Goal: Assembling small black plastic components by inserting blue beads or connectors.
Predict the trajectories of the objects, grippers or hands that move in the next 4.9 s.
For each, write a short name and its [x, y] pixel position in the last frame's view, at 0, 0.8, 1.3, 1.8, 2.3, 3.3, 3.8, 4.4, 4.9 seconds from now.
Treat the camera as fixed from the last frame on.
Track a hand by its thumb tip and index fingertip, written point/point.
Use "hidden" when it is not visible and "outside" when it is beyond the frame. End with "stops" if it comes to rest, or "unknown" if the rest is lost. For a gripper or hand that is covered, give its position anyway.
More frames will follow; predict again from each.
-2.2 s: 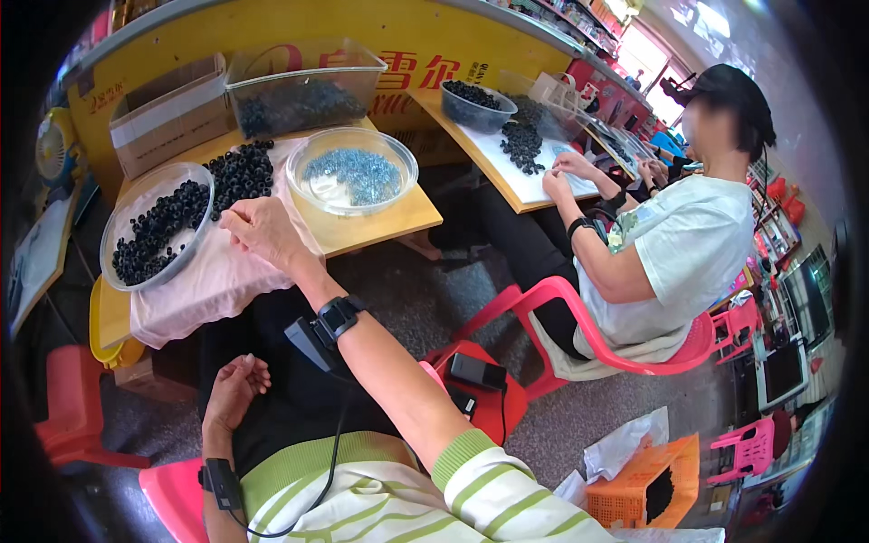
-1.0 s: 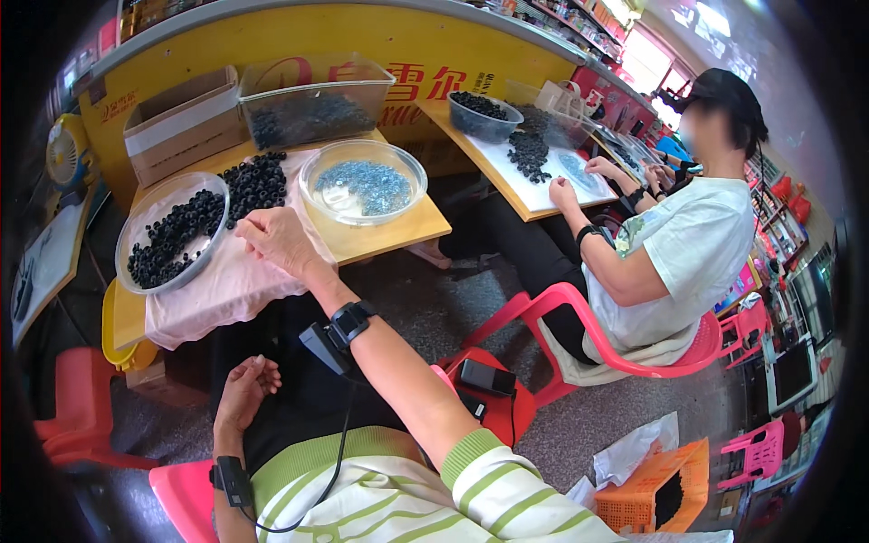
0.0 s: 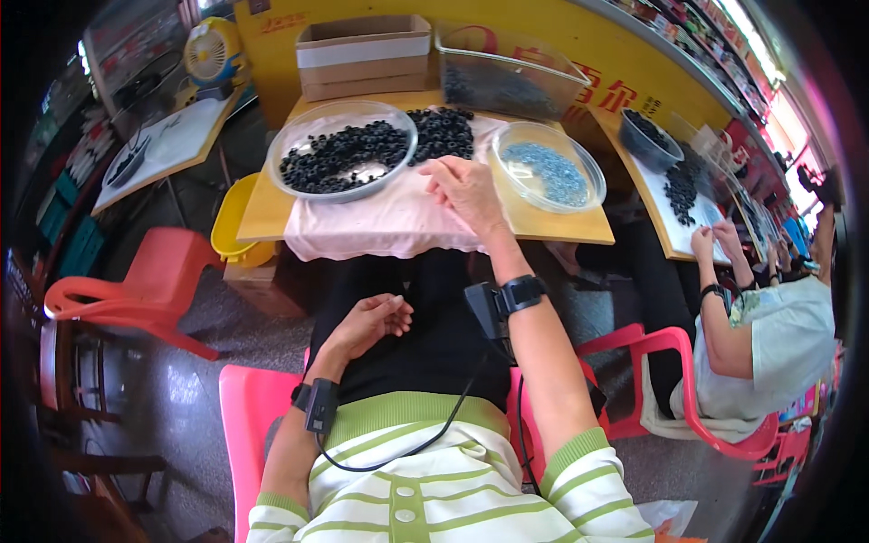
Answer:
black hollow plastic bead: hidden [423, 160] [429, 169] [415, 203] [408, 212] [451, 202] stops
left hand: [398, 298]/[408, 310] [405, 270]/[419, 277] [400, 230]/[417, 233] [415, 223]/[411, 191] [407, 219]/[412, 199] [444, 203]/[451, 198] stops
right hand: [432, 166]/[426, 176] [414, 167]/[423, 157] [432, 170]/[432, 169] [424, 190]/[417, 200] [405, 168]/[411, 166] [541, 224]/[538, 207] [538, 219]/[533, 199] [541, 185]/[547, 181] [537, 186]/[538, 181]

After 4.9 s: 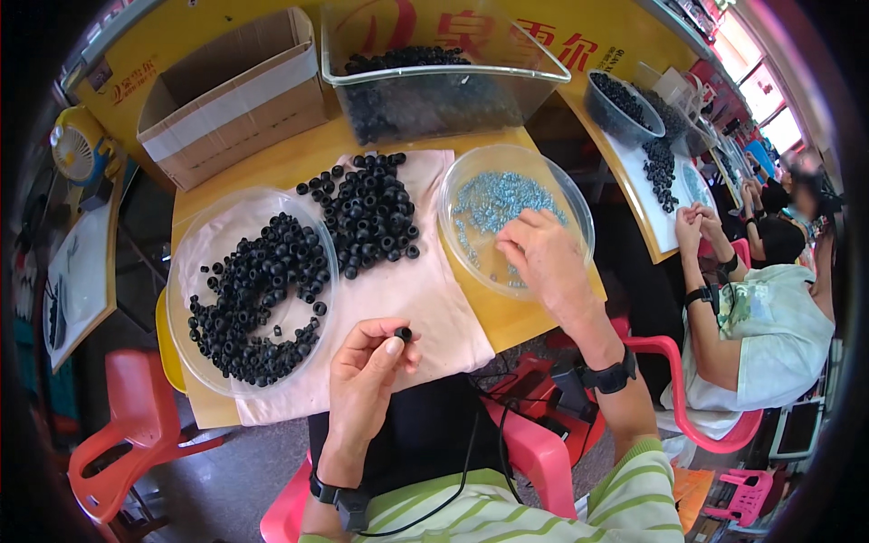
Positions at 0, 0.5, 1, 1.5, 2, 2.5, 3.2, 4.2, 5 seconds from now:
black hollow plastic bead: [403, 333] [404, 344] [409, 346] [410, 345] [408, 345] [409, 346] [400, 375] [373, 371] [387, 384]
small bluish metal spring: hidden hidden hidden hidden hidden [494, 267] [419, 383] [366, 371] hidden
left hand: [395, 338]/[400, 324] [397, 349]/[401, 331] [399, 354]/[406, 336] [401, 348]/[405, 334] [398, 348]/[402, 333] [399, 351]/[407, 334] [385, 386]/[398, 355] [361, 379]/[372, 360] [380, 395]/[385, 374]
right hand: [506, 247]/[507, 240] [475, 247]/[477, 237] [490, 242]/[491, 237] [507, 264]/[503, 255] [514, 269]/[517, 259] [505, 265]/[508, 259] [434, 386]/[432, 374] [369, 373]/[364, 360] [354, 310]/[348, 303]

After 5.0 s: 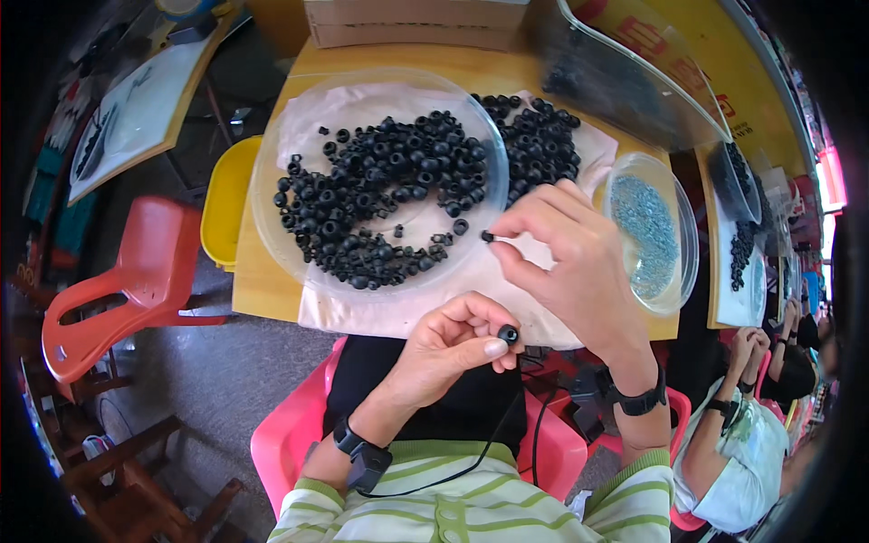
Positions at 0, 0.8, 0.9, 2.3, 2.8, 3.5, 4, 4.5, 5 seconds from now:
black hollow plastic bead: [508, 334] [501, 324] [505, 323] [551, 318] [552, 307] [569, 324] [676, 121] hidden hidden
small black plastic plug: [486, 236] [531, 264] [532, 266] [559, 308] [562, 299] [577, 318] hidden hidden hidden
black hollow plastic bead: hidden [462, 226] [462, 226] [462, 226] [462, 226] [462, 226] [458, 227] [455, 227] [444, 233]
left hand: [498, 343]/[508, 322] [494, 333]/[500, 312] [496, 331]/[502, 310] [534, 328]/[530, 317] [541, 321]/[540, 303] [556, 336]/[560, 318] [485, 243]/[490, 222] [446, 222]/[450, 209] [434, 239]/[432, 224]
right hand: [508, 244]/[513, 235] [541, 276]/[544, 265] [541, 277]/[545, 266] [560, 329]/[574, 308] [567, 310]/[579, 300] [577, 332]/[591, 314] [673, 141]/[685, 120] [682, 158]/[682, 155] [617, 254]/[616, 246]

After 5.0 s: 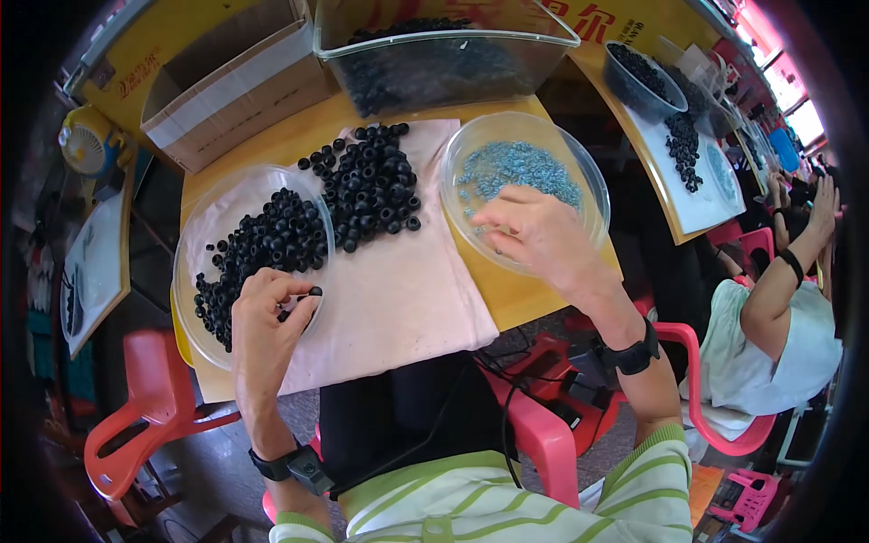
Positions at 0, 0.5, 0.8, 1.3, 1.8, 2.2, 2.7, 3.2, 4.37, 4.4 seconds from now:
black hollow plastic bead: [315, 292] [387, 311] [402, 310] [402, 307] hidden hidden hidden [395, 311] hidden hidden
small bluish metal spring: hidden hidden [479, 228] [467, 237] [417, 299] [430, 289] [416, 299] [416, 306] hidden hidden
small bluish metal spring: hidden hidden hidden [465, 239] [415, 299] [422, 293] hidden hidden hidden hidden
left hand: [309, 300]/[305, 288] [392, 323]/[378, 305] [405, 323]/[397, 302] [402, 321]/[399, 297] [414, 308]/[407, 289] [410, 306]/[406, 295] [405, 312]/[405, 295] [389, 322]/[387, 288] [372, 354]/[363, 332] [373, 355]/[364, 333]
right hand: [493, 233]/[489, 225] [495, 231]/[491, 223] [490, 233]/[486, 225] [480, 242]/[487, 231] [427, 297]/[435, 293] [438, 299]/[444, 285] [427, 304]/[431, 295] [431, 310]/[427, 297] [408, 364]/[373, 344] [409, 359]/[366, 341]

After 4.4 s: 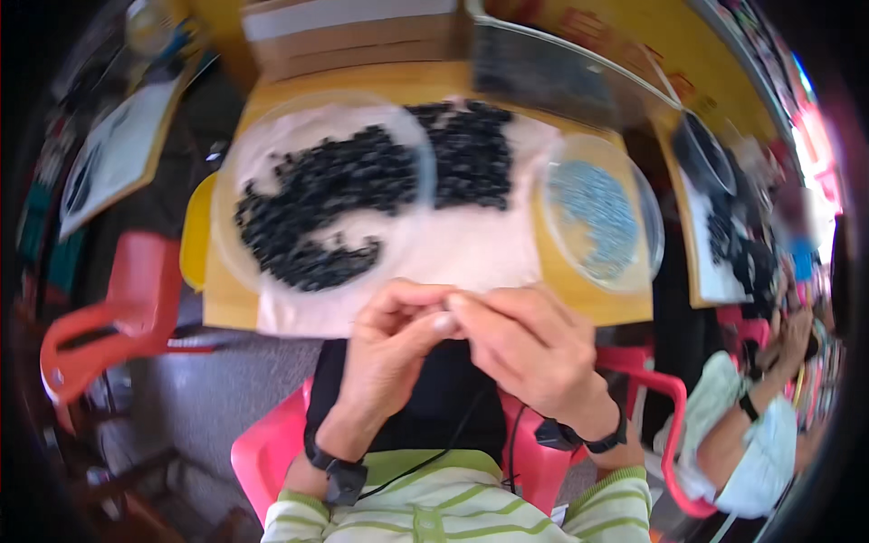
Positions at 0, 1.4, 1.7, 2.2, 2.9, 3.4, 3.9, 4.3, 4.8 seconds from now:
black hollow plastic bead: hidden [449, 310] [472, 294] [477, 298] [471, 302] [478, 314] [612, 35] hidden hidden
small black plastic plug: hidden [437, 234] [497, 276] [489, 290] [478, 290] [481, 308] hidden hidden hidden
left hand: [442, 317]/[438, 292] [440, 323]/[446, 294] [463, 305]/[463, 281] [472, 314]/[467, 288] [455, 308]/[457, 299] [460, 319]/[464, 306] [449, 292]/[459, 280] [435, 279]/[443, 263] [384, 223]/[385, 201]
right hand: [483, 328]/[465, 295] [447, 243]/[439, 225] [510, 284]/[499, 263] [502, 299]/[493, 282] [487, 303]/[484, 278] [489, 321]/[487, 296] [613, 46]/[621, 44] [589, 50]/[600, 50] [520, 296]/[523, 288]

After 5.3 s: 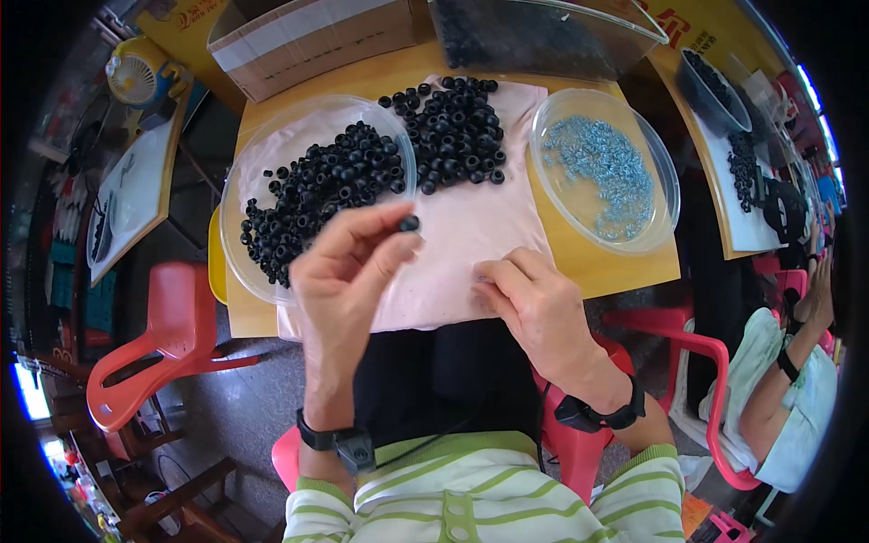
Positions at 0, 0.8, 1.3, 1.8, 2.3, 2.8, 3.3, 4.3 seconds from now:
black hollow plastic bead: [409, 224] [469, 288] [447, 279] [455, 299] [441, 282] [464, 272] [460, 270] [473, 206]
small black plastic plug: hidden hidden hidden [373, 236] [422, 237] [475, 266] [466, 261] hidden
left hand: [406, 243]/[401, 209] [457, 294]/[469, 270] [434, 287]/[445, 265] [442, 307]/[447, 287] [430, 292]/[439, 275] [456, 285]/[457, 265] [451, 283]/[456, 266] [442, 258]/[460, 233]
right hand: [485, 292]/[491, 283] [487, 295]/[491, 280] [451, 295]/[444, 270] [385, 233]/[388, 225] [440, 241]/[425, 223] [489, 268]/[478, 253] [477, 270]/[473, 248] [491, 226]/[487, 195]

